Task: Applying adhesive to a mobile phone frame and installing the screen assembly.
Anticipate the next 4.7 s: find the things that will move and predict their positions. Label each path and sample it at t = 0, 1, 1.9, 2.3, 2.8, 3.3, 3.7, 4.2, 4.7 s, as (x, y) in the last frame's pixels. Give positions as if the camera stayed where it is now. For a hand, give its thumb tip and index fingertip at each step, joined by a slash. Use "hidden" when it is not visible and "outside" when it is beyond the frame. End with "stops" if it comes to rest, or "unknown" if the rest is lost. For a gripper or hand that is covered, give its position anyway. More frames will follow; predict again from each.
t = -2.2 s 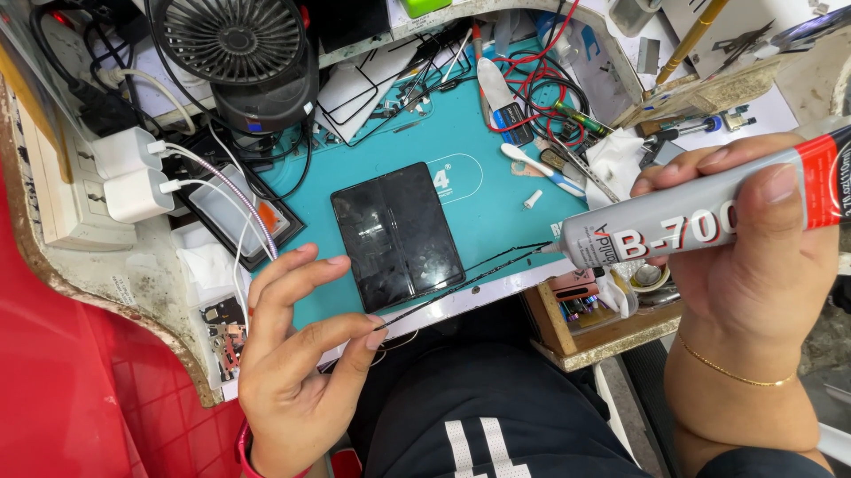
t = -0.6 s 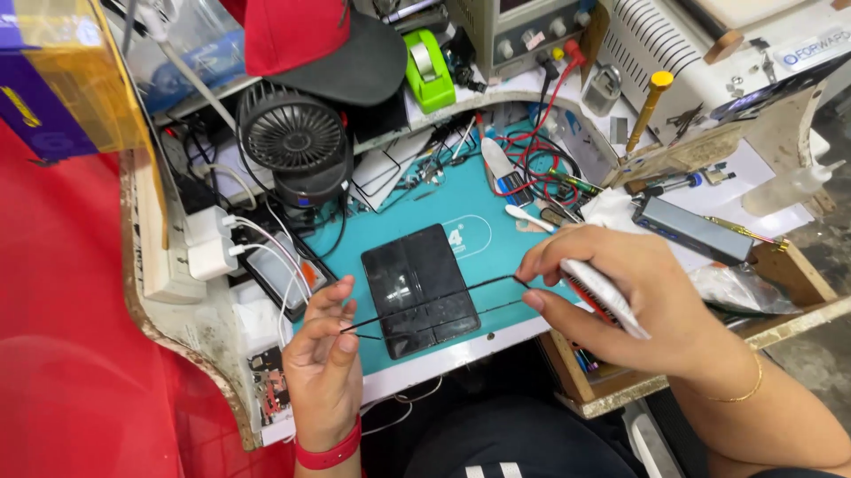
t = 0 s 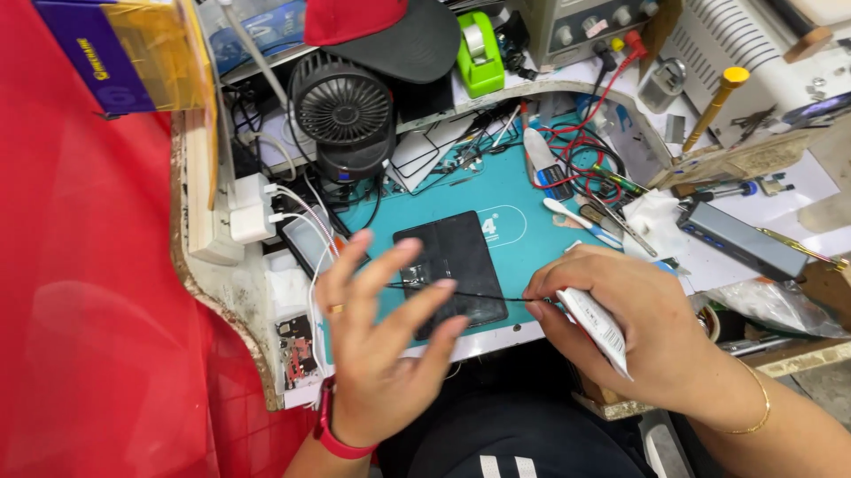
B-7000 glue tube: (593, 325) (677, 287) (674, 291) (674, 289) (673, 290) (675, 286) (679, 283) stops
thin black phone bezel frame: (463, 295) (476, 314) (476, 317) (475, 316) (474, 316) (474, 313) stops
left hand: (460, 313)/(450, 286) (484, 314)/(486, 320) (482, 316)/(483, 322) (479, 315)/(483, 323) (477, 313)/(481, 321) (473, 314)/(477, 322) stops
right hand: (534, 307)/(538, 299) (752, 248)/(748, 220) (729, 258)/(731, 231) (727, 253)/(730, 227) (728, 252)/(732, 230) (725, 251)/(731, 226) (730, 248)/(738, 225) stops

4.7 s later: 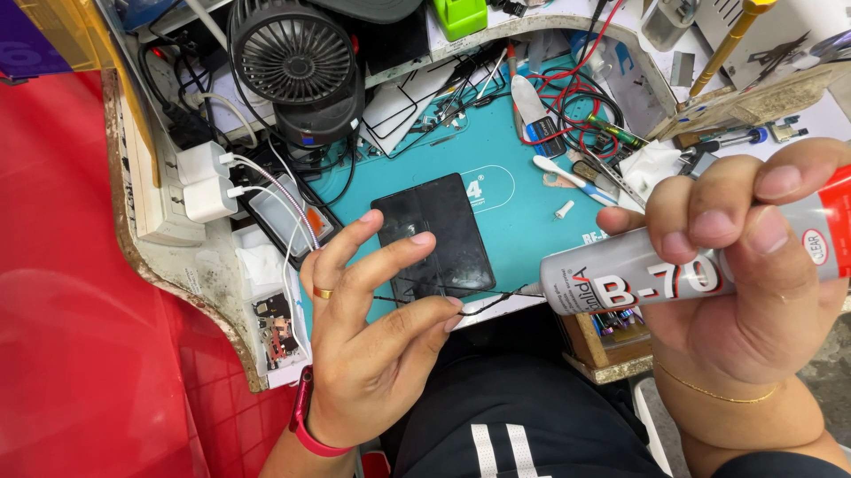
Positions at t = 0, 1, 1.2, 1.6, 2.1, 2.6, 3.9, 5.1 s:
B-7000 glue tube: (691, 258) (700, 210) (605, 180) (601, 173) (605, 189) (616, 205) stops
thin black phone bezel frame: (459, 297) (416, 293) (408, 288) (389, 283) (390, 255) (404, 271) (419, 272) (420, 272)
left hand: (447, 300)/(456, 311) (343, 309)/(344, 309) (332, 307)/(335, 307) (316, 281)/(316, 281) (319, 259)/(313, 256) (296, 247)/(285, 242) (311, 245)/(302, 243) (317, 238)/(310, 235)
right hand: (758, 218)/(769, 193) (657, 211)/(696, 117) (575, 216)/(613, 133) (574, 209)/(611, 128) (566, 212)/(591, 155) (476, 278)/(468, 262) (500, 273)/(496, 255) (504, 285)/(498, 269)

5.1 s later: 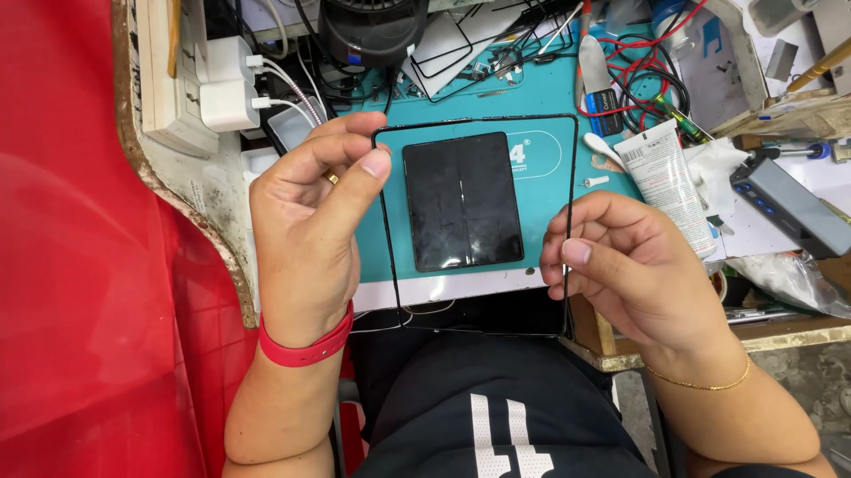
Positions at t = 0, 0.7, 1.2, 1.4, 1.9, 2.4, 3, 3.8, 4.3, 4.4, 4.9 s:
thin black phone bezel frame: (479, 223) (476, 210) (471, 195) (469, 199) stops
left hand: (380, 161)/(375, 154) (383, 151)/(380, 148) (401, 150)/(400, 152) (400, 151)/(401, 155) (397, 153)/(399, 154) (398, 154)/(400, 157) (400, 155)/(401, 159) (385, 150)/(392, 144) (387, 187)/(394, 151) (387, 187)/(392, 153) (388, 233)/(392, 191)
right hand: (568, 252)/(563, 234) (561, 224)/(551, 211) (529, 195)/(529, 190) (522, 199)/(523, 192) (519, 199)/(518, 193) (514, 199)/(516, 192) (511, 201)/(515, 190) (525, 177)/(526, 172) (509, 135)/(500, 126) (511, 132)/(502, 124) (419, 147)/(406, 143)

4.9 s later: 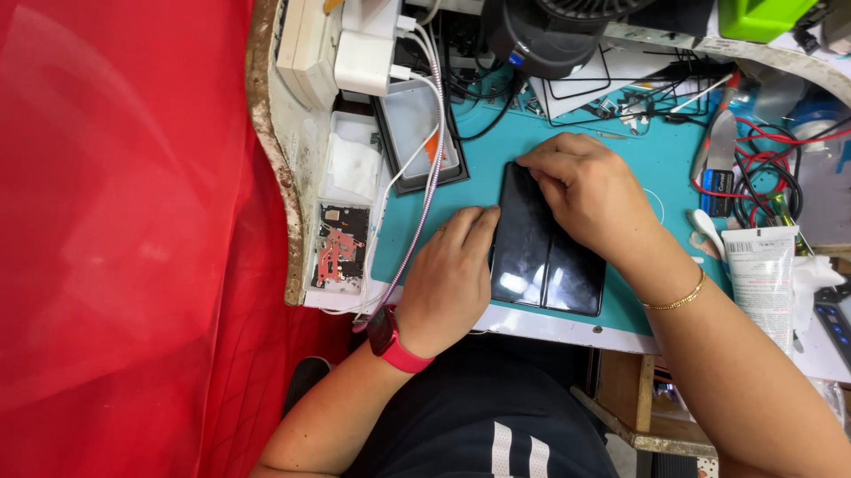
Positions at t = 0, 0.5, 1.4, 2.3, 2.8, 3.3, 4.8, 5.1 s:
B-7000 glue tube: (763, 289) (763, 289) (763, 289) (763, 289) (800, 307) (572, 267) (584, 339) (583, 348)
small white glue cap: hidden hidden (690, 260) (690, 260) (690, 259) (689, 259) (689, 348) (683, 358)
left hand: (477, 251)/(497, 209) (467, 252)/(488, 207) (448, 272)/(468, 249) (531, 309)/(535, 297) (665, 330)/(707, 315) (593, 311)/(571, 251) (586, 345)/(599, 304) (589, 370)/(605, 317)
right hand: (535, 171)/(523, 162) (531, 173)/(511, 160) (538, 300)/(505, 283) (800, 277)/(816, 268) (809, 355)/outside (719, 272)/(719, 258) (752, 355)/(748, 359) (755, 379)/(760, 383)

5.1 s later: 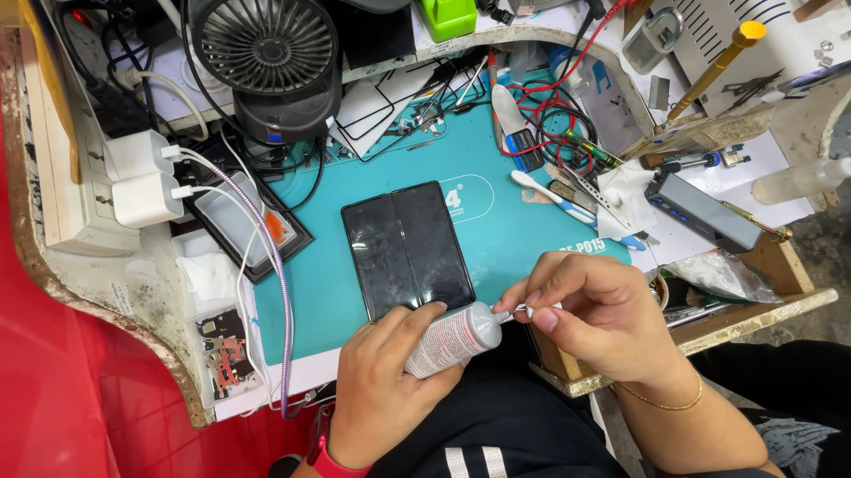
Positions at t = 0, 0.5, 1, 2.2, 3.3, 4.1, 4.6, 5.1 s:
B-7000 glue tube: (447, 341) (446, 342) (448, 348) (664, 319) (635, 325) stops
metal tweezers: (598, 198) (598, 198) (598, 198) (598, 198) (574, 168) (595, 271) (631, 240) (653, 260)
white wiping cloth: (628, 190) (628, 190) (628, 190) (628, 190) (628, 190) (628, 190) (628, 190) (622, 217)
left hand: (456, 359)/(441, 309) (467, 357)/(447, 313) (464, 366)/(448, 320) (403, 336)/(388, 313) (388, 326)/(389, 320) (581, 272)/(578, 230) (568, 349)/(545, 357) (626, 266)/(615, 218)
right hand: (536, 311)/(542, 313) (539, 311)/(544, 313) (532, 313)/(541, 319) (697, 331)/(690, 292) (610, 180)/(604, 165) (613, 278)/(601, 266) (635, 250)/(631, 237) (641, 245)/(639, 237)

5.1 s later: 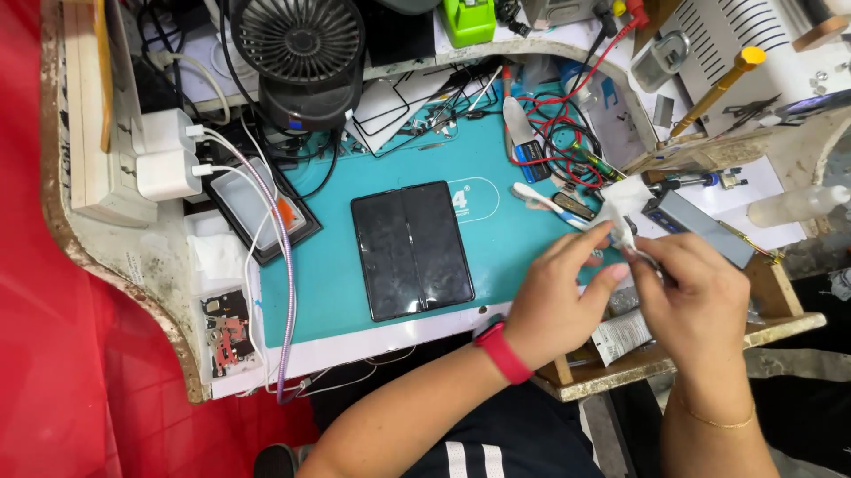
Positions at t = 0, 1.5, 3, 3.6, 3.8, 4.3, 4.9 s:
metal tweezers: (646, 260) (612, 305) (694, 233) (675, 233) (651, 218) (673, 228) (673, 230)
white wiping cloth: (620, 223) (588, 289) (649, 226) (665, 199) (609, 208) (628, 198) (631, 202)
left hand: (621, 269)/(613, 224) (573, 290)/(547, 325) (453, 309)/(466, 293) (460, 306)/(474, 288) (461, 309)/(473, 290) (436, 269)/(460, 244) (412, 257)/(447, 223)
right hand: (636, 252)/(635, 244) (580, 308)/(606, 248) (678, 215)/(679, 233) (687, 229)/(694, 172) (634, 205)/(637, 208) (668, 220)/(681, 167) (668, 215)/(666, 194)

